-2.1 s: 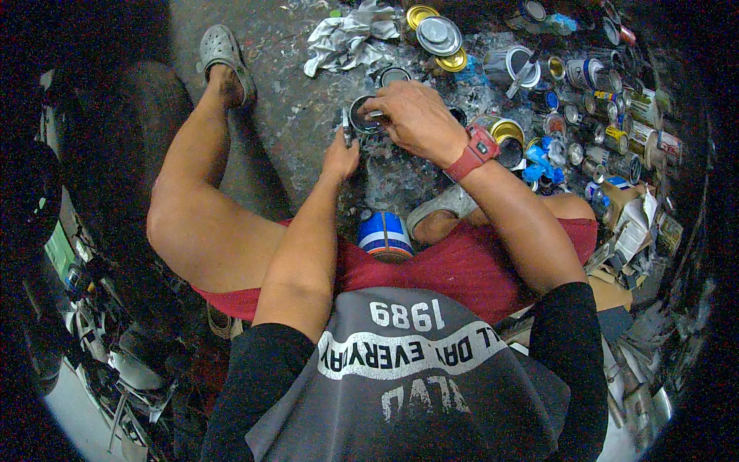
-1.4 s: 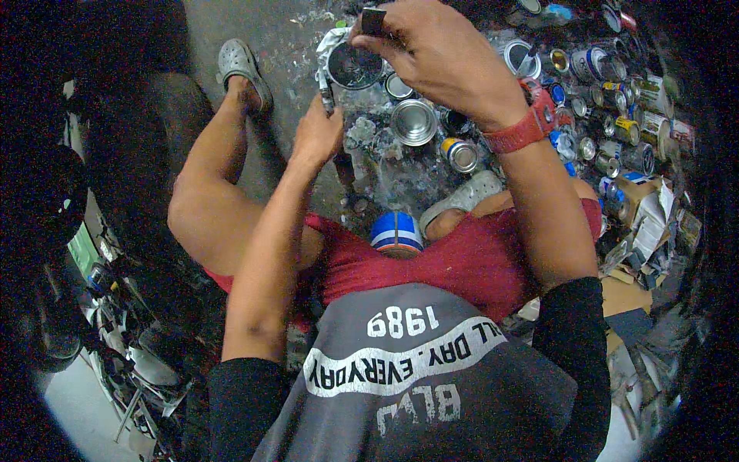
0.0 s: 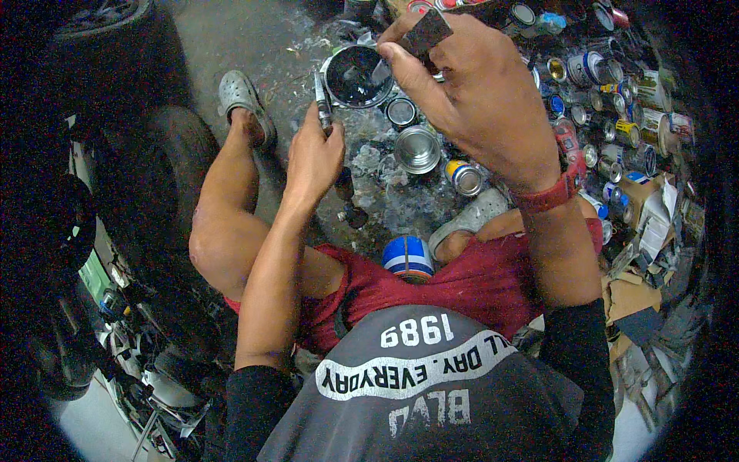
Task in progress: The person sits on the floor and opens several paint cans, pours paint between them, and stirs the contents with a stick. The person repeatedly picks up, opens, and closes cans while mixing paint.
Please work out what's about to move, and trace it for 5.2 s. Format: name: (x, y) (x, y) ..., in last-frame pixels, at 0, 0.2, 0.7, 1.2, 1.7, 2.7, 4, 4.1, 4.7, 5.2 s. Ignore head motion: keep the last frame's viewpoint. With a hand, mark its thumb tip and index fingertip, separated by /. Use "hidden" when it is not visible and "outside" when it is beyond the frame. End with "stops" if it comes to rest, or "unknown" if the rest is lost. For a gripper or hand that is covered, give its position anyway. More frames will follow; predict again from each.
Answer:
flat dark stirring stick: (409, 47) (407, 44) (400, 41) (396, 47) (396, 48) (402, 55) (394, 65) (392, 68) (392, 58) (389, 66)
right hand: (390, 58)/(406, 49) (387, 60)/(406, 49) (391, 54)/(406, 48) (397, 42)/(416, 59) (393, 42)/(419, 59) (387, 72)/(390, 49) (383, 82)/(379, 57) (382, 85)/(377, 62) (386, 75)/(383, 58) (397, 78)/(387, 65)

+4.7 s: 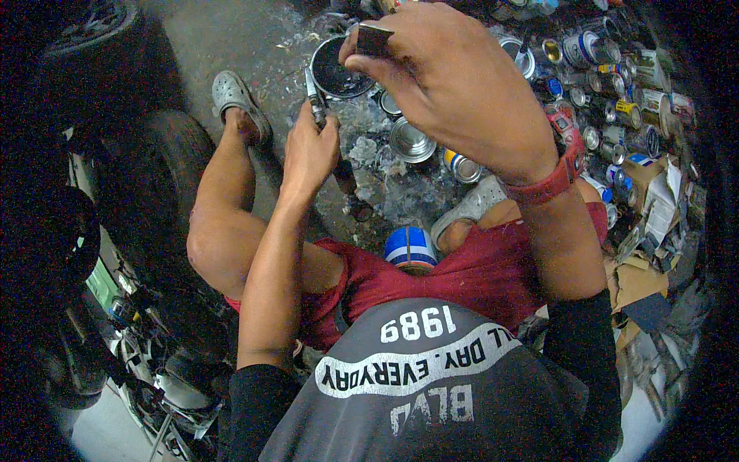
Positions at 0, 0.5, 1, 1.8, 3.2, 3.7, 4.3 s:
metal spray gun with paint cup: (329, 79) (330, 79) (330, 79) (333, 80) (332, 84) (334, 83) (342, 92)
flat dark stirring stick: (369, 44) (366, 52) (367, 51) (371, 57) (369, 61) (368, 31) (366, 55)
left hand: (330, 116)/(317, 107) (331, 115)/(317, 107) (332, 115)/(319, 108) (333, 115)/(319, 107) (333, 118)/(319, 108) (334, 116)/(318, 106) (343, 124)/(318, 102)
right hand: (364, 62)/(361, 45) (376, 63)/(365, 51) (376, 65)/(362, 50) (377, 69)/(361, 54) (378, 67)/(368, 59) (369, 53)/(363, 30) (362, 59)/(371, 52)

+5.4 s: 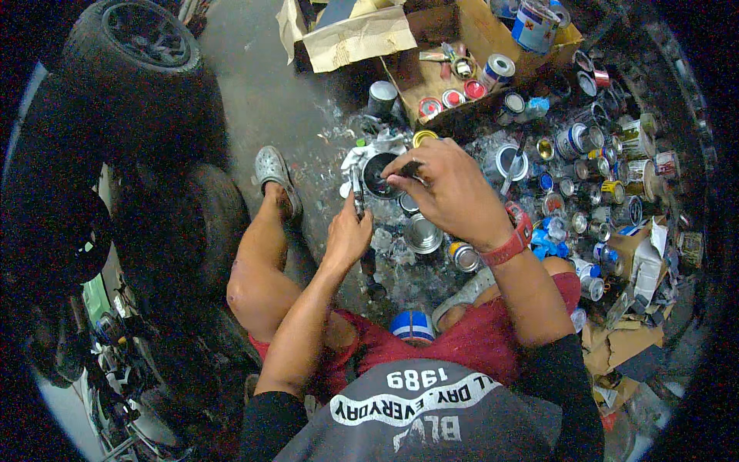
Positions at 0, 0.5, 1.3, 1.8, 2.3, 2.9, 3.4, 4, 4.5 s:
metal spray gun with paint cup: (371, 184) (370, 181) (369, 180) (368, 180) (369, 180) (368, 180) (369, 179) (368, 179) (344, 181)
flat dark stirring stick: (404, 171) (406, 172) (410, 159) (409, 154) (415, 148) (414, 150) (414, 147) (413, 149) (393, 126)
right hand: (399, 179)/(400, 171) (401, 175)/(400, 169) (404, 164)/(405, 158) (404, 158)/(423, 163) (403, 155)/(422, 161) (404, 157)/(424, 162) (402, 155)/(417, 157) (402, 154)/(418, 157) (390, 154)/(395, 149)

